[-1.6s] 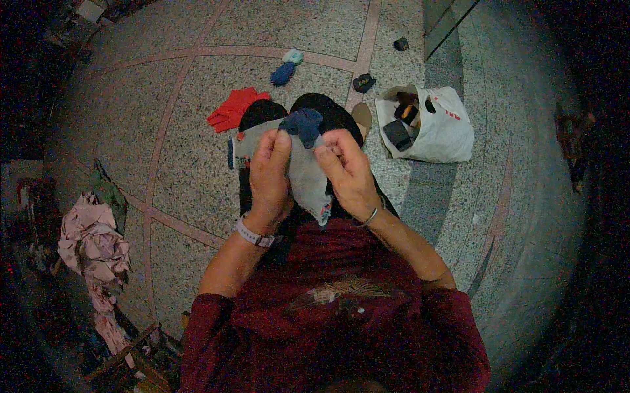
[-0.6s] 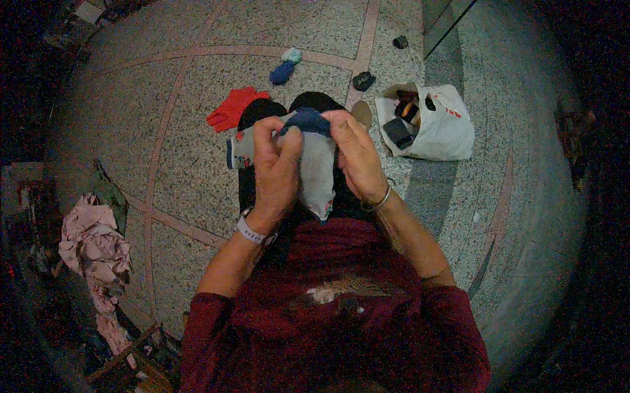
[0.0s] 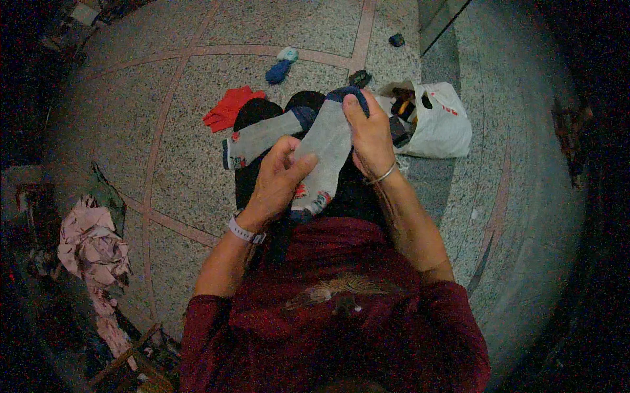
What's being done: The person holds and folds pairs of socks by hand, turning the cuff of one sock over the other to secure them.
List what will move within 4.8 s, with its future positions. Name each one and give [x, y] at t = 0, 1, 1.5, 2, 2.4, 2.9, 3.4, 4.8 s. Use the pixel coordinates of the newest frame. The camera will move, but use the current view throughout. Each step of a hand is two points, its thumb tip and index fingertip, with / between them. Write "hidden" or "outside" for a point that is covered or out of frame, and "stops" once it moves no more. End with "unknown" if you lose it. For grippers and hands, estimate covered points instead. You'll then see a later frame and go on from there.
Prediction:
grey sock with navy toe: [326, 152] [272, 119] [269, 121] [271, 120] [306, 118] [312, 124] [290, 121] [292, 130]
left hand: [316, 162]/[310, 158] [238, 125]/[237, 127] [233, 122]/[233, 127] [239, 133]/[233, 128] [279, 149]/[271, 127] [298, 168]/[307, 136] [293, 145]/[298, 112] [281, 144]/[292, 115]
right hand: [347, 97]/[347, 93] [302, 102]/[311, 101] [303, 105]/[317, 95] [305, 100]/[317, 92] [335, 78]/[334, 71] [329, 90]/[327, 78] [306, 133]/[293, 116] [306, 158]/[307, 138]

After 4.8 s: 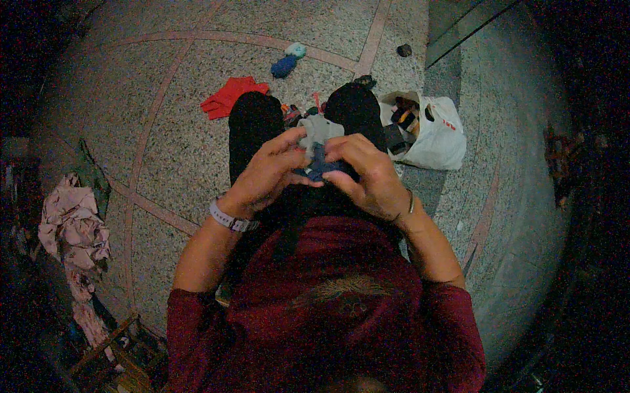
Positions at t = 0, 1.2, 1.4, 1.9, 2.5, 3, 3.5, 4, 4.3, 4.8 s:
grey sock with navy toe: [319, 147] [318, 154] [316, 155] [317, 137] [324, 153] [328, 158] [322, 165] [297, 213] [293, 176] [308, 171]
left hand: [308, 162]/[317, 130] [309, 183]/[304, 123] [308, 181]/[299, 121] [314, 157]/[302, 138] [315, 167]/[310, 159] [321, 170]/[323, 163] [296, 143]/[293, 140] [327, 160]/[326, 153] [282, 128]/[296, 127] [290, 170]/[275, 160]
right hand: [331, 177]/[335, 158] [326, 185]/[330, 157] [324, 183]/[327, 156] [331, 152]/[334, 130] [337, 166]/[340, 139] [345, 169]/[344, 142] [344, 173]/[329, 147] [324, 227]/[296, 203] [320, 192]/[300, 172] [324, 185]/[318, 165]

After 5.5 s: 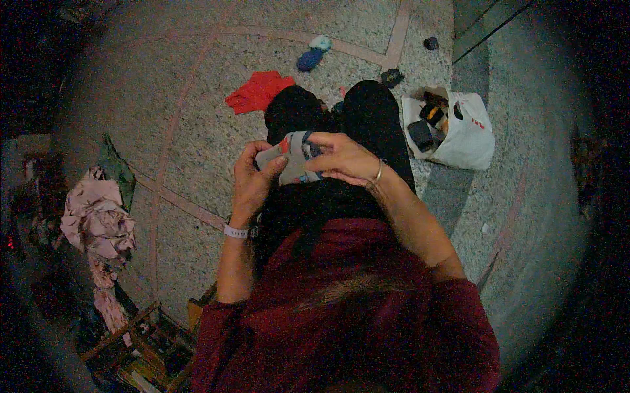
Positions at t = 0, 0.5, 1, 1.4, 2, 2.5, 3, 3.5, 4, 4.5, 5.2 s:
grey sock with navy toe: [292, 158] [292, 155] [286, 143] [287, 147] [281, 145] [278, 139] [275, 147] [290, 146] [292, 142] [317, 128] [319, 104]
left hand: [283, 159]/[272, 151] [283, 153]/[271, 148] [274, 145]/[262, 139] [281, 142]/[266, 138] [271, 138]/[259, 140] [259, 133]/[253, 134] [260, 137]/[256, 132] [266, 148]/[262, 138] [271, 159]/[267, 140] [284, 137]/[275, 123] [304, 119]/[293, 98]
right hand: [306, 164]/[297, 155] [318, 136]/[310, 140] [297, 131]/[290, 114] [298, 140]/[290, 132] [305, 141]/[304, 129] [297, 126]/[296, 112] [287, 120]/[298, 120] [314, 115]/[315, 123] [317, 108]/[319, 118] [349, 103]/[342, 114] [354, 95]/[353, 90]

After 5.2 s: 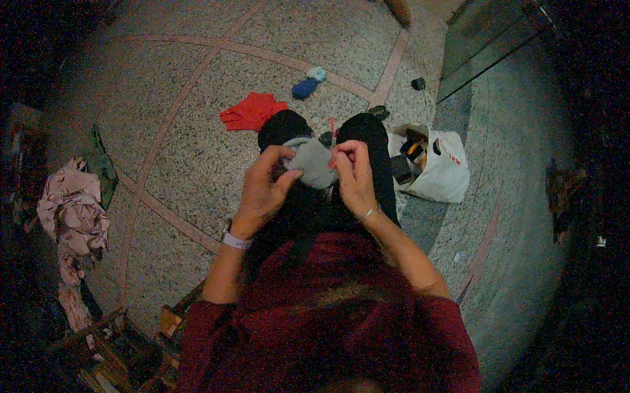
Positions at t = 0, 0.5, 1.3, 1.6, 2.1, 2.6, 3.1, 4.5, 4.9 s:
grey sock with navy toe: [310, 162] [328, 199] [343, 231] [340, 224] [331, 210] [334, 217] [345, 212] [309, 170] [304, 170]
left hand: [299, 174]/[291, 158] [314, 204]/[322, 191] [340, 241]/[345, 227] [333, 235]/[341, 223] [326, 219]/[325, 211] [331, 219]/[322, 208] [334, 211]/[323, 197] [319, 192]/[313, 179] [314, 196]/[307, 192]
right hand: [337, 156]/[337, 151] [346, 203]/[337, 189] [353, 239]/[352, 229] [348, 232]/[347, 224] [341, 224]/[345, 211] [342, 221]/[343, 210] [351, 214]/[353, 182] [325, 181]/[329, 168] [322, 180]/[327, 171]

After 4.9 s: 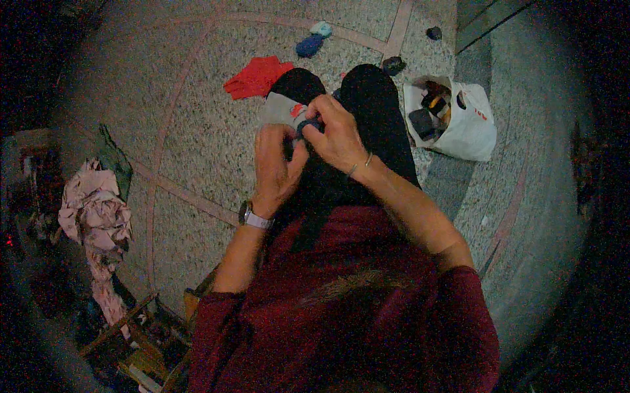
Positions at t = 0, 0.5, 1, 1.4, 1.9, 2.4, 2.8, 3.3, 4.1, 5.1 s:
grey sock with navy toe: [286, 115] [291, 120] [291, 115] [289, 114] [285, 109] [283, 104] [284, 108] [292, 107] [327, 107] [336, 139]
left hand: [301, 145]/[292, 140] [293, 147]/[287, 145] [306, 139]/[293, 130] [300, 133]/[289, 127] [287, 124]/[285, 124] [294, 127]/[287, 122] [302, 140]/[300, 130] [296, 131]/[284, 114] [325, 121]/[308, 90] [319, 130]/[305, 122]
right hand: [309, 125]/[313, 114] [313, 126]/[319, 122] [310, 122]/[320, 120] [314, 119]/[324, 115] [304, 128]/[306, 108] [310, 115]/[306, 98] [315, 109]/[312, 99] [306, 102]/[308, 97] [350, 107]/[341, 81] [343, 132]/[343, 122]

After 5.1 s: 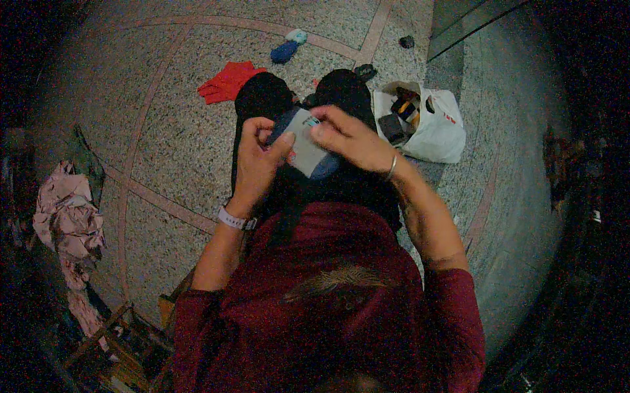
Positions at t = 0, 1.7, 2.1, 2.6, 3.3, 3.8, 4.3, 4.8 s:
grey sock with navy toe: [306, 143] [315, 131] [336, 98] [375, 116] hidden hidden hidden hidden
left hand: [291, 136]/[278, 128] [302, 104]/[294, 110] [333, 76]/[324, 75] [310, 70]/[308, 75] [243, 47]/[245, 50] [272, 59]/[272, 60] [270, 77]/[271, 78] [261, 71]/[263, 71]
right hand: [312, 137]/[313, 129] [322, 111]/[325, 112] [351, 100]/[350, 95] [379, 124]/[379, 126] [367, 104]/[368, 107] [316, 80]/[318, 77] [266, 69]/[266, 56] [287, 50]/[284, 44]

